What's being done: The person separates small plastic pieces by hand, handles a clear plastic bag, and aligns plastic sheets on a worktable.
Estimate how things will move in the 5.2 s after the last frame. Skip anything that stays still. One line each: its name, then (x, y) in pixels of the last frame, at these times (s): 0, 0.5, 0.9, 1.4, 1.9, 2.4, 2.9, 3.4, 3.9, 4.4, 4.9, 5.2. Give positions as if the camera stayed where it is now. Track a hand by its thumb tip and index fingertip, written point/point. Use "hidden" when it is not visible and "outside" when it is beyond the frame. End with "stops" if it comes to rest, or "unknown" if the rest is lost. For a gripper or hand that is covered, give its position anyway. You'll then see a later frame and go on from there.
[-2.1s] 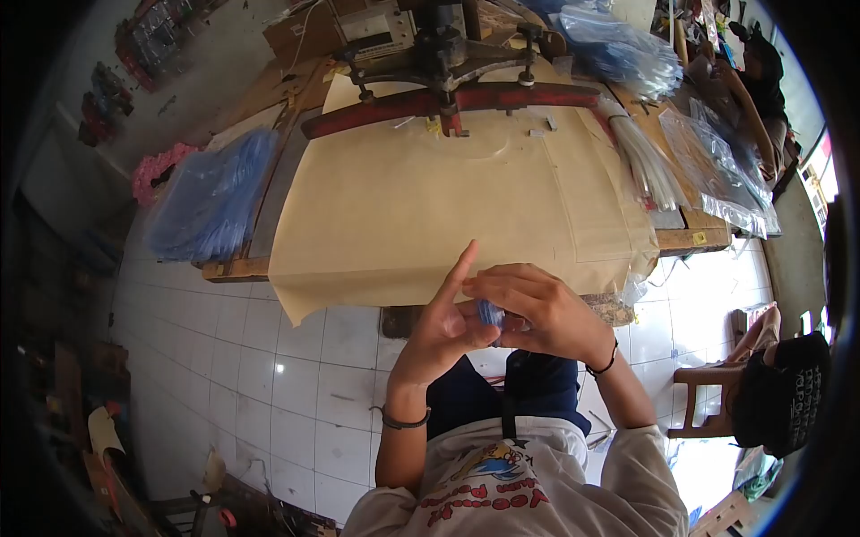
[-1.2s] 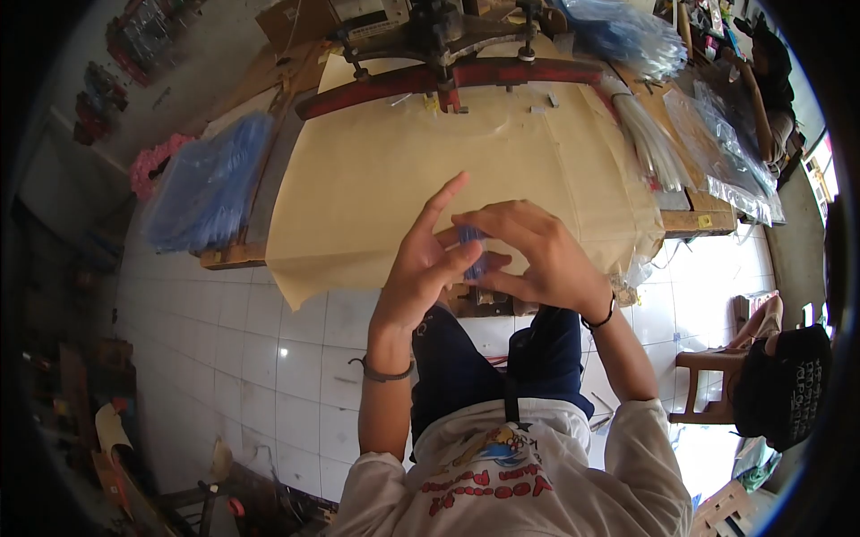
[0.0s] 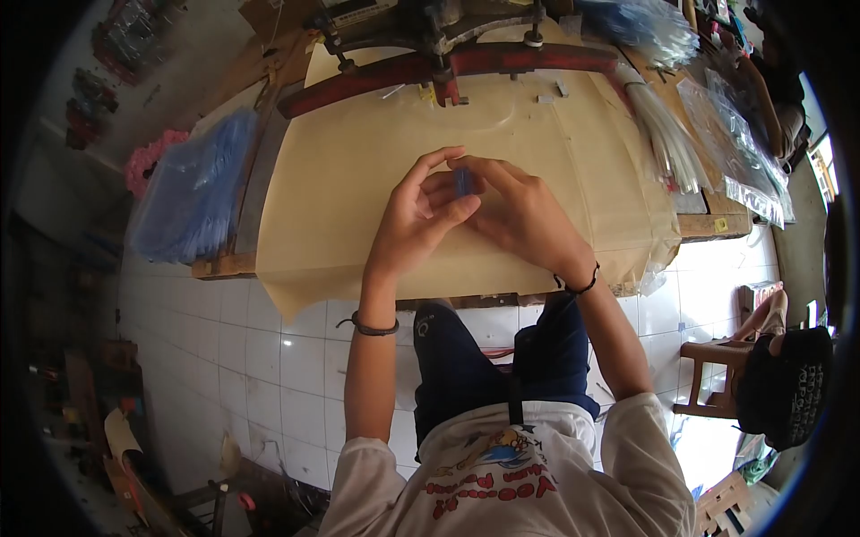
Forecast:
stack of small blue plastic pieces: (462, 184) (455, 203) (457, 195) (450, 201) (451, 191) (462, 203) (469, 201) (462, 204) (447, 186) stops
left hand: (476, 200)/(463, 150) (467, 212)/(452, 135) (475, 211)/(460, 136) (460, 204)/(460, 148) (470, 206)/(456, 141) (472, 213)/(456, 134) (468, 210)/(456, 139) (469, 218)/(453, 141) (459, 198)/(453, 155) (458, 204)/(453, 161) (461, 202)/(453, 161) (466, 203)/(457, 156)
right hand: (471, 217)/(463, 163) (469, 226)/(444, 170) (463, 230)/(453, 174) (462, 229)/(446, 173) (467, 221)/(460, 166) (467, 227)/(455, 172) (471, 226)/(461, 171) (468, 228)/(446, 174) (469, 215)/(466, 173) (468, 216)/(450, 175) (466, 221)/(460, 178) (463, 219)/(459, 178)

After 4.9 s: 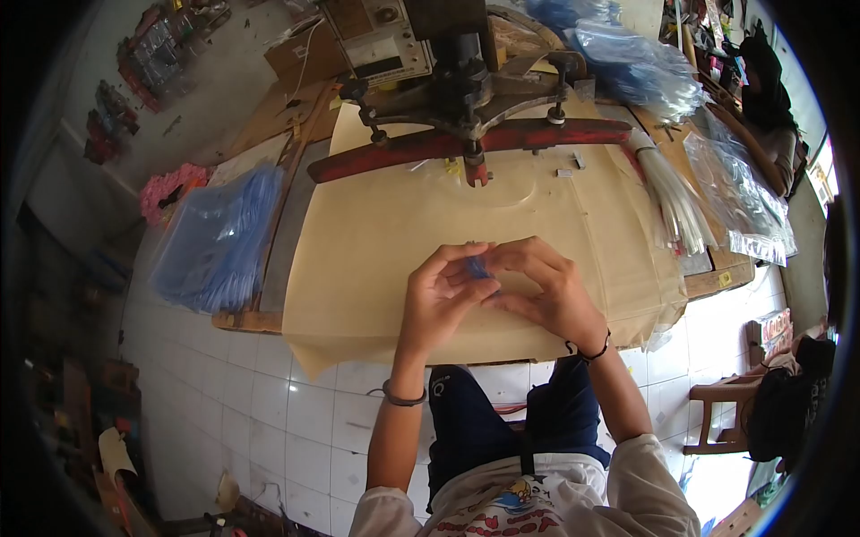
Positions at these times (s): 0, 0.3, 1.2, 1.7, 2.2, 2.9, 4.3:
stack of small blue plastic pieces: (477, 268) (480, 268) (475, 268) (486, 270) (502, 248) (487, 263) (581, 239)
left hand: (491, 285)/(484, 246) (496, 286)/(488, 241) (491, 292)/(481, 259) (488, 296)/(471, 232) (418, 267)/(414, 210) (374, 255)/(387, 287) (344, 321)/(364, 330)
right hand: (494, 302)/(492, 264) (492, 300)/(491, 264) (492, 301)/(496, 268) (494, 307)/(501, 271) (497, 284)/(518, 254) (493, 298)/(504, 264) (577, 269)/(587, 242)

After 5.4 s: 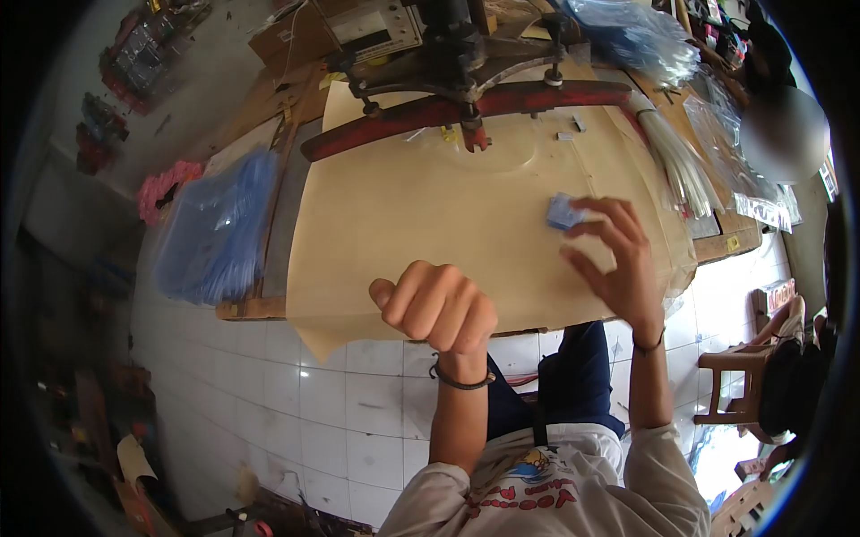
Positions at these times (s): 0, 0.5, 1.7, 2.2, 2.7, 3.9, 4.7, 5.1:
left hand: (389, 306)/(410, 308) (427, 342)/(449, 333) (465, 373)/(481, 357) (463, 379)/(481, 360) (463, 375)/(481, 356) (482, 454)/(593, 487) (464, 298)/(492, 310) (433, 201)/(434, 183)
right hand: (569, 255)/(574, 230) (518, 376)/(538, 335) (550, 384)/(558, 386) (550, 378)/(561, 382) (548, 375)/(559, 377) (589, 535)/outside (569, 325)/(576, 327) (597, 172)/(591, 154)

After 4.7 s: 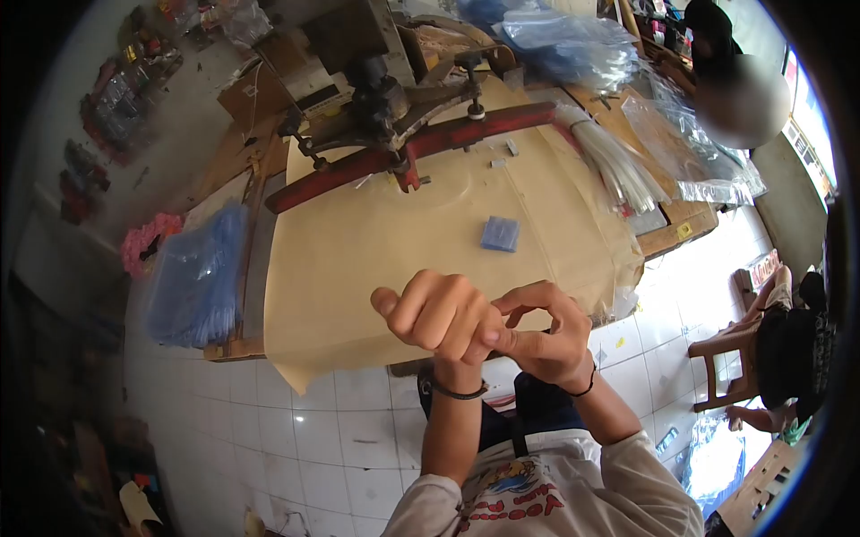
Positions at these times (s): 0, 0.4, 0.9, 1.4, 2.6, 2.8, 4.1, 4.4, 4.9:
left hand: (379, 314)/(414, 325) (377, 240)/(377, 224) (385, 213)/(383, 184) (400, 205)/(390, 173) (400, 206)/(392, 174) (400, 203)/(393, 176) (400, 215)/(391, 185) (505, 276)/(508, 229) (553, 289)/(532, 279)
right hand: (492, 333)/(490, 332) (519, 192)/(512, 177) (489, 177)/(473, 153) (483, 177)/(463, 148) (481, 178)/(470, 153) (479, 175)/(464, 149) (486, 186)/(464, 167) (505, 185)/(489, 181) (567, 264)/(572, 242)

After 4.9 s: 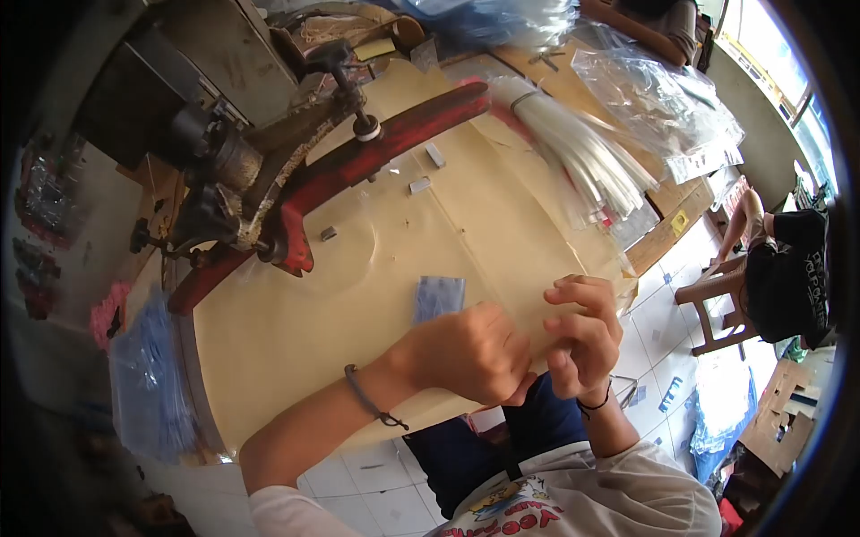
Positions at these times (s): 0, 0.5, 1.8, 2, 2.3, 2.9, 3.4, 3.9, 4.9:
clear plastic bag with handle: (329, 209) (329, 209) (329, 209) (329, 209) (329, 209) (329, 209) (326, 221) (317, 226) (268, 257)
left hand: (524, 365)/(494, 357) (529, 356)/(506, 357) (536, 341)/(507, 326) (535, 343)/(502, 336) (403, 358)/(392, 347) (289, 301)/(278, 263) (283, 283)/(271, 244) (282, 289)/(269, 251) (266, 307)/(246, 274)
right hand: (541, 349)/(545, 313) (505, 360)/(507, 310) (516, 345)/(524, 303) (510, 362)/(511, 312) (540, 256)/(535, 233) (401, 238)/(396, 206) (397, 232)/(395, 196) (398, 231)/(389, 189) (356, 274)/(342, 232)

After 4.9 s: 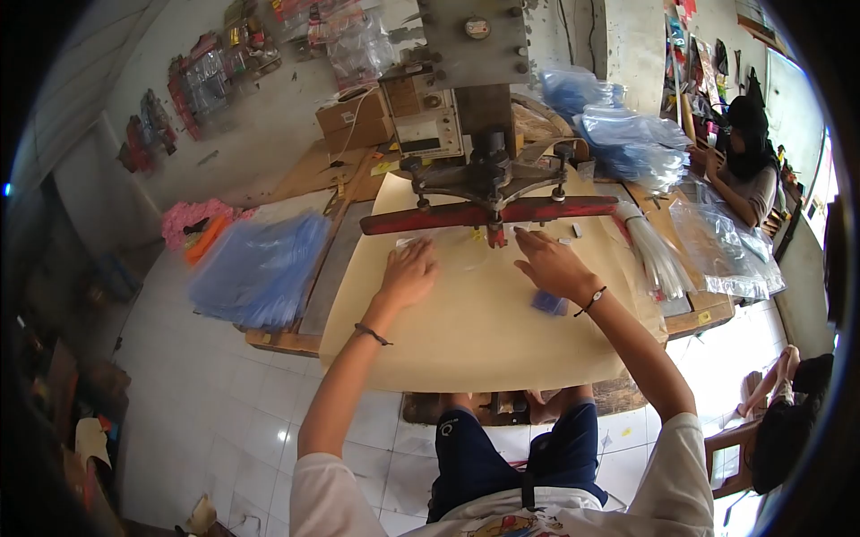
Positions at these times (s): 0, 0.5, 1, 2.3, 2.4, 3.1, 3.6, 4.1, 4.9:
clear plastic bag with handle: (468, 232) (466, 236) (458, 252) (453, 330) (457, 339) (473, 351) (466, 355) (555, 359) (534, 353)
left hand: (435, 264)/(428, 240) (433, 262)/(423, 239) (430, 292)/(417, 273) (514, 382)/(512, 341) (507, 383)/(492, 337) (424, 346)/(424, 322) (389, 344)/(394, 311) (478, 354)/(479, 313) (479, 302)/(468, 284)
right hand: (519, 265)/(520, 241) (519, 264)/(518, 241) (528, 276)/(519, 254) (514, 315)/(524, 281) (513, 312)/(523, 280) (549, 339)/(500, 287) (551, 345)/(543, 321) (531, 281)/(528, 269) (582, 304)/(585, 288)

